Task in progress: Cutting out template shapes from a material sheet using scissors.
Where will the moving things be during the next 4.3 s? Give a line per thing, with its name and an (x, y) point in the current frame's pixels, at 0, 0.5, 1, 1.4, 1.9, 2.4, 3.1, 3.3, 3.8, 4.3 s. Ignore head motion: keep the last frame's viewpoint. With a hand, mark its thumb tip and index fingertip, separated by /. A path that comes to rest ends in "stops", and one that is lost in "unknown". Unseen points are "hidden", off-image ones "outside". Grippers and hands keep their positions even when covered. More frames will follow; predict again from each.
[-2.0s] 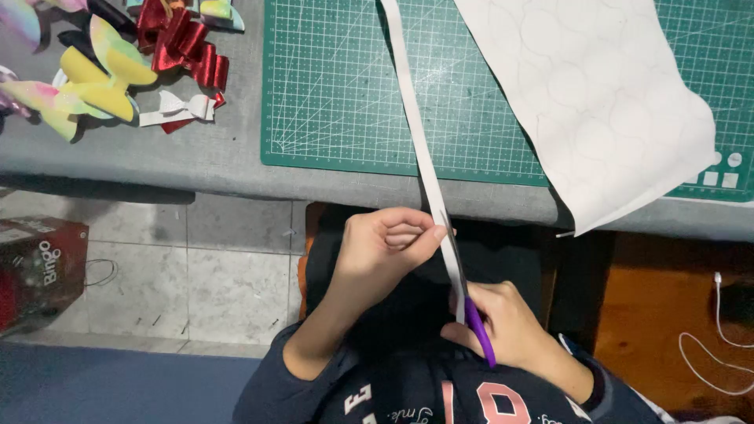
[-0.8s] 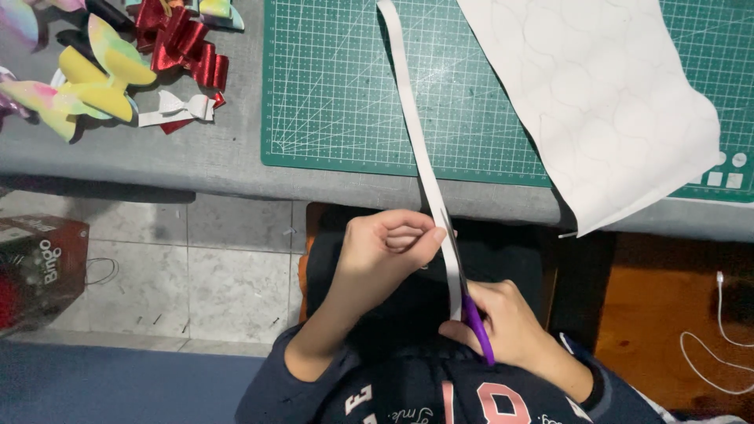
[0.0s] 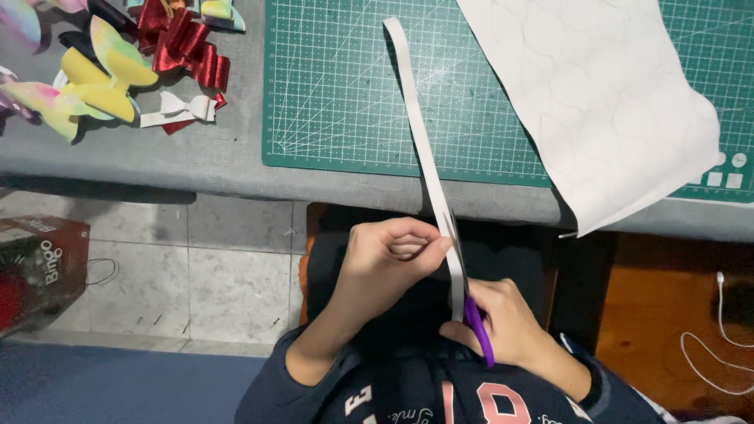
thin holographic strip with white back: (429, 174) (429, 175) (431, 181) (432, 179) (429, 180) (433, 187) (430, 186) (434, 194) stops
left hand: (443, 244)/(443, 242) (441, 240)/(442, 238) (442, 244)/(441, 241) (443, 241)/(443, 238) (437, 230)/(437, 224) (445, 239)/(444, 234) (439, 231)/(440, 225) (441, 239)/(444, 234) (445, 241)/(445, 237) (438, 231)/(441, 227)

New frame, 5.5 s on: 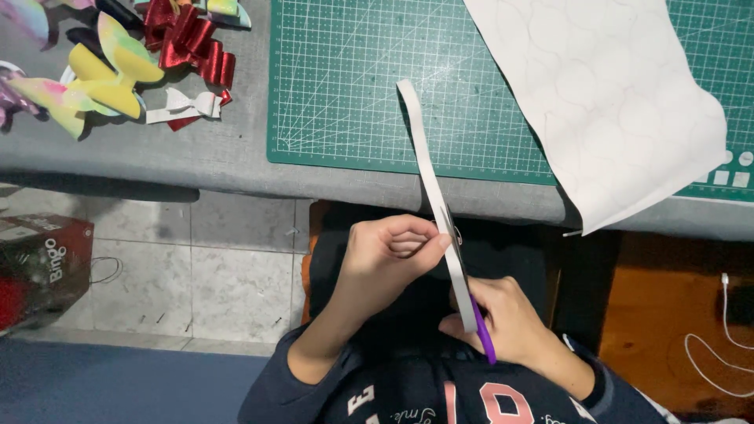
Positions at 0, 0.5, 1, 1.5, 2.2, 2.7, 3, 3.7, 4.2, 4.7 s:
purple-handled scissors: (470, 290) (470, 289) (470, 286) (543, 271) (567, 302) (694, 220) (742, 197) outside outside outside
thin holographic strip with white back: (438, 207) (442, 213) (444, 213) (436, 182) (490, 309) (536, 246) (540, 214) (511, 167) (566, 31) outside
left hand: (443, 243)/(443, 237) (446, 249)/(445, 245) (446, 247)/(446, 245) (447, 247)/(450, 237) (470, 324)/(469, 296) (440, 246)/(448, 258) (404, 211)/(406, 231) (322, 163)/(340, 178) (330, 19)/(345, 57) outside
right hand: (446, 327)/(465, 309) (446, 333)/(462, 303) (446, 330)/(463, 307) (483, 307)/(500, 295) (484, 302)/(516, 304) (590, 233)/(615, 223) (633, 211)/(659, 203) (659, 185)/(685, 179) (732, 101)/outside outside

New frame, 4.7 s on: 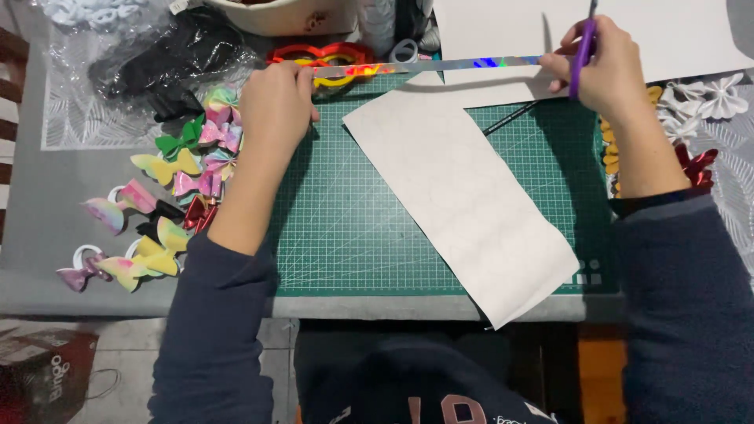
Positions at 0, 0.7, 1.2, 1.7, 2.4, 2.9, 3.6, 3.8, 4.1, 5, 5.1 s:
purple-handled scissors: (586, 41) (653, 178) (596, 228) (571, 232) (569, 241) (557, 254) (569, 244) (552, 246) (551, 253) (499, 320) (498, 319)
thin holographic strip with white back: (424, 66) (427, 25) stops
white sheet with traced shapes: (459, 194) (459, 194) (438, 180) (454, 163) (449, 188) (438, 198) (423, 205) (412, 205) (403, 201) (407, 204) (406, 209)
left hand: (307, 67)/(308, 84) (448, 374)/(458, 334) (489, 346)/(502, 315) (447, 300)/(458, 298) (487, 355)/(487, 310) (446, 314)/(455, 279) outside/(479, 323) (486, 346)/(483, 311) (470, 290)/(478, 272) (467, 288)/(456, 257) (468, 294)/(458, 262)
right hand: (545, 56)/(567, 45) (605, 204)/(622, 196) (556, 256)/(580, 246) (522, 268)/(549, 254) (520, 282)/(553, 267) (515, 295)/(541, 279) (515, 274)/(542, 262) (506, 277)/(532, 266) (507, 283)/(534, 269) (498, 388)/(483, 338) (497, 387)/(481, 336)

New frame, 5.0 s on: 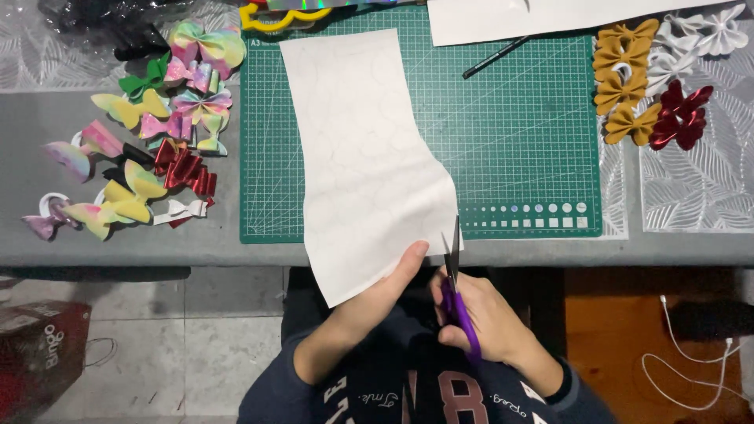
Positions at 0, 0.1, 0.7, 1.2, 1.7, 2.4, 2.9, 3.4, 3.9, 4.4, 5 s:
purple-handled scissors: (454, 283) (453, 282) (451, 284) (452, 284) (454, 283) (455, 283) (456, 282) (461, 284) (469, 282) (479, 270) (485, 271)
white sheet with traced shapes: (368, 165) (366, 169) (364, 169) (365, 171) (366, 172) (369, 173) (372, 172) (368, 169) (367, 164) (380, 176) (390, 188)
left hand: (423, 249)/(416, 220) (423, 254)/(418, 225) (422, 253)/(416, 223) (422, 253)/(415, 219) (423, 257)/(417, 220) (424, 257)/(416, 223) (425, 270)/(419, 232) (358, 243)/(361, 203) (383, 256)/(373, 208) (401, 253)/(381, 201) (410, 263)/(388, 210)
right hand: (440, 339)/(441, 302) (440, 338)/(440, 300) (433, 335)/(442, 301) (433, 334)/(446, 304) (433, 330)/(449, 302) (430, 331)/(450, 306) (435, 331)/(452, 305) (442, 335)/(459, 307) (449, 332)/(467, 307) (458, 323)/(455, 304) (471, 323)/(460, 304)

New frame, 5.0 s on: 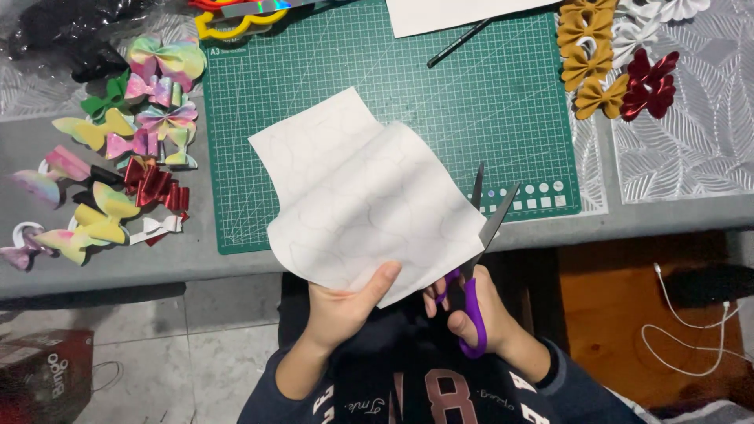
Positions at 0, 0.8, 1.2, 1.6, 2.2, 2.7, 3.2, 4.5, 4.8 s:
left hand: (392, 268)/(366, 217) (391, 268)/(361, 213) (384, 267)/(364, 221) (375, 267)/(356, 222) (375, 270)/(353, 214) (372, 271)/(350, 214) (367, 271)/(347, 212) (363, 274)/(348, 211) (363, 272)/(347, 205)
right hand: (456, 325)/(449, 304) (453, 320)/(448, 298) (451, 318)/(455, 306) (440, 323)/(454, 308) (463, 338)/(454, 307) (458, 335)/(458, 313) (458, 338)/(464, 319) (470, 346)/(463, 316) (470, 344)/(465, 317)

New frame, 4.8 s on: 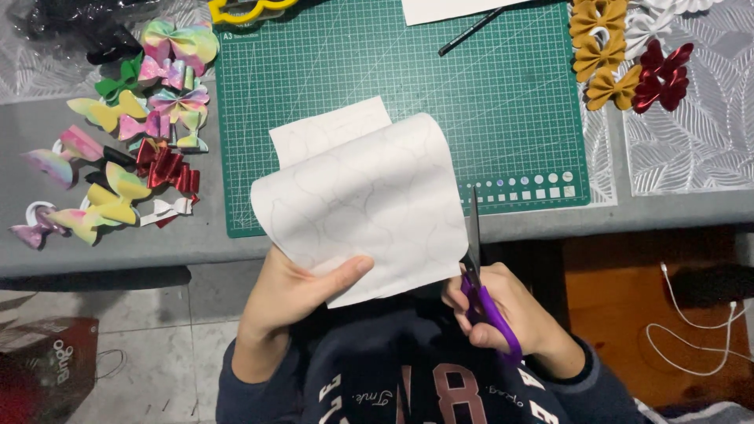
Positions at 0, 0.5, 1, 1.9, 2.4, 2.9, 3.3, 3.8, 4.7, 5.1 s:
purple-handled scissors: (475, 273) (475, 277) (479, 282) (480, 280) (484, 282) (483, 279) (486, 280) (487, 285) stops
white sheet with traced shapes: (357, 193) (355, 192) (354, 194) (363, 195) (371, 195) (376, 197) (377, 198) (385, 203) (390, 206) (390, 209)
left hand: (367, 265)/(352, 198) (360, 264)/(345, 190) (355, 263)/(344, 192) (357, 261)/(354, 189) (356, 262)/(355, 187) (357, 264)/(361, 189) (356, 263)/(362, 190) (360, 268)/(372, 201) (358, 267)/(375, 209) (357, 268)/(374, 208)
right hand: (474, 338)/(469, 312) (477, 343)/(479, 318) (472, 346)/(489, 323) (489, 345)/(492, 313) (492, 346)/(504, 316) (506, 341)/(497, 312) (499, 345)/(508, 312) (506, 354)/(499, 313) (512, 356)/(519, 315) (510, 356)/(519, 316)

